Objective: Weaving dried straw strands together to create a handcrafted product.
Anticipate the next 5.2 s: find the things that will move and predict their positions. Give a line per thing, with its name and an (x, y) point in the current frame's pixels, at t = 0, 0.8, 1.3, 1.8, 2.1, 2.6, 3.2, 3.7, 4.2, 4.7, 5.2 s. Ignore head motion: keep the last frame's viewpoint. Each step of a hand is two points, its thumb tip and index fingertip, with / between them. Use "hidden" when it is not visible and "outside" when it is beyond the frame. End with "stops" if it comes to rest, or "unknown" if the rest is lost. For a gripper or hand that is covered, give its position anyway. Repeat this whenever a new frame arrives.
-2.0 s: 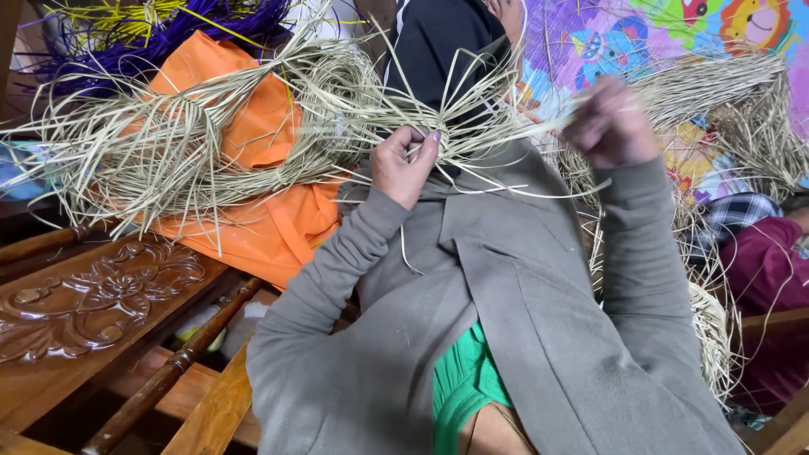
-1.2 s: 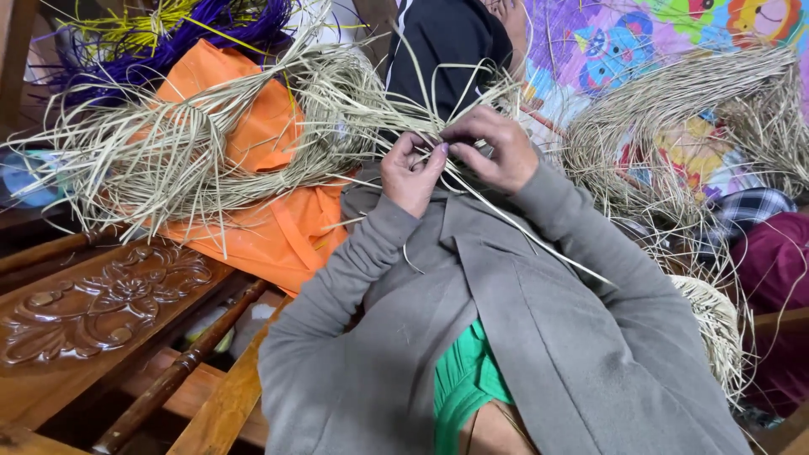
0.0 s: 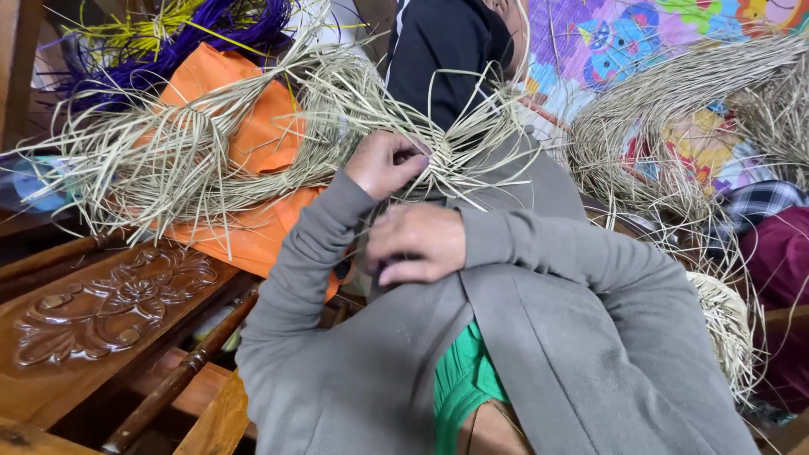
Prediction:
partly woven straw piece: (437, 154) (444, 130) (444, 134) (440, 134) (430, 134) (434, 134) (433, 133) (438, 134) (443, 136) (433, 136) (442, 142)
left hand: (423, 162)/(426, 160) (444, 149)/(440, 153) (429, 145)/(429, 140) (429, 148)/(430, 146) (432, 151)/(430, 148) (435, 154)/(428, 160) (437, 156)/(433, 151) (431, 147)/(436, 147) (436, 144)/(435, 150) (441, 160)/(438, 151) (432, 150)/(427, 154)
right hand: (380, 275)/(377, 266) (448, 155)/(456, 150) (473, 141)/(474, 152) (452, 144)/(450, 123) (438, 144)/(434, 133) (435, 146)/(441, 137) (445, 135)/(434, 138) (445, 154)/(443, 143) (456, 164)/(453, 161) (441, 124)/(435, 115) (458, 176)/(457, 169)

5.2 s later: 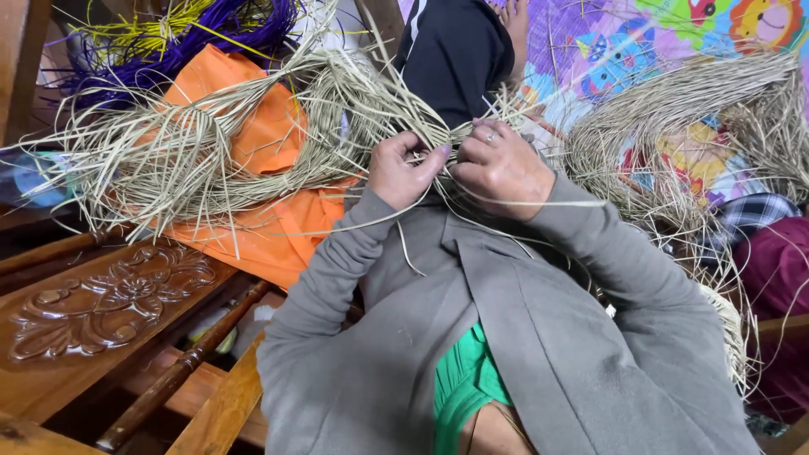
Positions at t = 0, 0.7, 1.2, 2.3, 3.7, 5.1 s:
partly woven straw piece: (447, 144) (425, 120) (427, 99) (493, 23) (469, 178) (488, 173)
long looped bundle of pale straw: (329, 149) (329, 149) (329, 149) (329, 149) (329, 149) (315, 124)
left hand: (437, 151)/(432, 156) (422, 113)/(407, 134) (437, 119)/(427, 118) (392, 117)/(394, 108) (438, 119)/(447, 117) (329, 151)/(316, 172)
right hand: (463, 178)/(462, 170) (441, 156)/(442, 61) (510, 104)/(508, 110) outside/(564, 22) (551, 220)/(549, 207) (427, 90)/(418, 43)

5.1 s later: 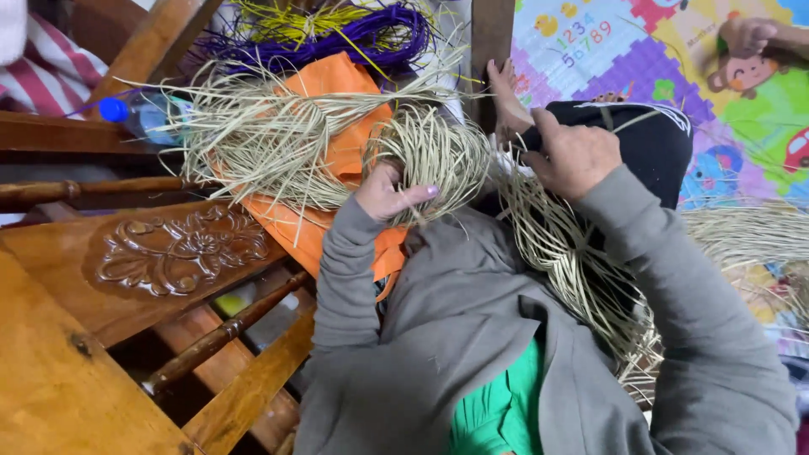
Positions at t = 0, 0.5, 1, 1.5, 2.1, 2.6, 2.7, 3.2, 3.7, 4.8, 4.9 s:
partly woven straw piece: (562, 253) (555, 267) stops
long looped bundle of pale straw: (427, 162) (429, 167) (430, 171) (429, 167) (420, 166) (424, 169) (424, 169) (436, 176) stops
single pale straw strand: hidden hidden hidden hidden hidden hidden hidden (455, 169) hidden (703, 154) (733, 164)
left hand: (431, 189)/(411, 202) (442, 200)/(398, 225) (432, 209)/(433, 214) (443, 196)/(397, 220) (439, 192)/(401, 214) (450, 199)/(409, 203) (444, 199)/(406, 203) (340, 152)/(373, 165) (372, 175)/(373, 179) (626, 175)/(646, 155) (693, 192)/(706, 180)
right hand: (532, 161)/(538, 119) (475, 173)/(470, 169) (466, 181)/(457, 176) (460, 183)/(458, 182) (460, 183)/(463, 167) (445, 192)/(452, 184) (446, 193)/(453, 185) (459, 175)/(461, 172) outside/(803, 64) (702, 192)/(707, 181) (717, 198)/(715, 188)

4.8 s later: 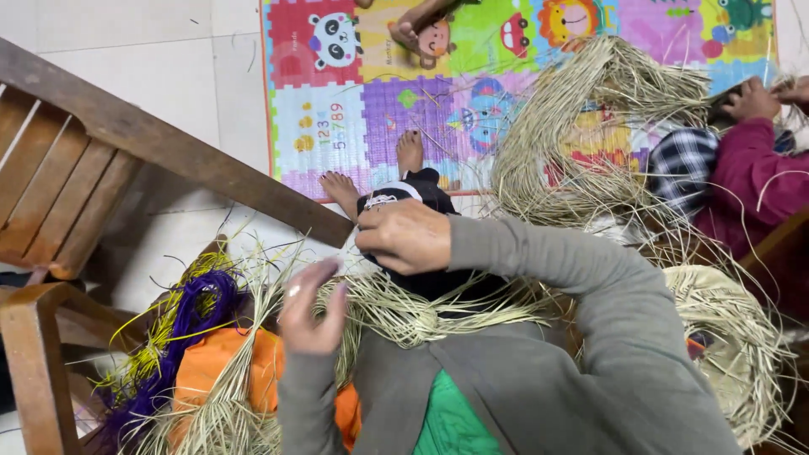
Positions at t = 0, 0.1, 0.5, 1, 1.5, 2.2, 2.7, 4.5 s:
single pale straw strand: (354, 235) (374, 221) (387, 217) (387, 217) (389, 197) (385, 231) (366, 228) (184, 290)
left hand: (339, 287)/(333, 266) (378, 255)/(374, 243) (395, 234)/(393, 234) (369, 225)/(366, 226) (339, 226)/(336, 227) (386, 237)/(389, 240) (335, 261)/(340, 264) outside
right hand: (383, 248)/(375, 243) (392, 243)/(384, 241) (404, 232)/(408, 229) (410, 214)/(417, 212) (448, 174)/(449, 176) (396, 226)/(399, 223) (403, 196)/(404, 195) (503, 168)/(509, 168)

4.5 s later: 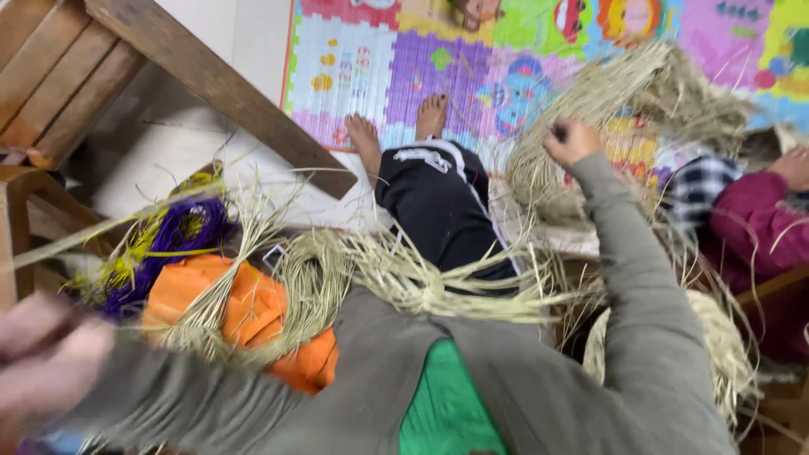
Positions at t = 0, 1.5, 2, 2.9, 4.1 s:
single pale straw strand: (190, 196) (418, 182) (403, 201) (436, 219) (412, 197)
left hand: outside/(30, 349) (410, 170)/(409, 169) (357, 142)/(353, 144) (275, 143)/(273, 142) (376, 179)/(378, 175)
right hand: (550, 136)/(555, 138) (432, 193)/(428, 195) (457, 257)/(451, 261) (590, 310)/(607, 324) (438, 212)/(433, 209)

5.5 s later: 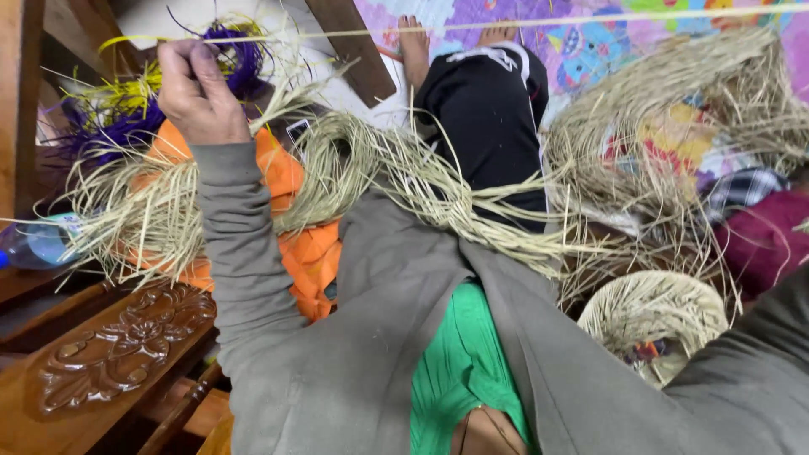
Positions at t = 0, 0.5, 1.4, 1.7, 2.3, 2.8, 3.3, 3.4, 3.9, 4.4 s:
partly woven straw piece: (458, 205) (458, 205) (485, 186) (473, 193) (460, 200) (458, 199) (464, 195) (466, 191) (478, 189) (481, 191)
single pale straw strand: (506, 24) (497, 94) (482, 119) (465, 186) (426, 208) (413, 204) (421, 199) (490, 127) (500, 118) (474, 111)
left hand: (199, 49)/(208, 53) (437, 166)/(441, 162) (457, 179)/(458, 178) (445, 194)/(444, 197) (399, 224)/(395, 224) (370, 222)/(368, 222) (384, 196)/(377, 190) (415, 185)/(411, 176) (472, 185)/(470, 183) (467, 181)/(471, 183)

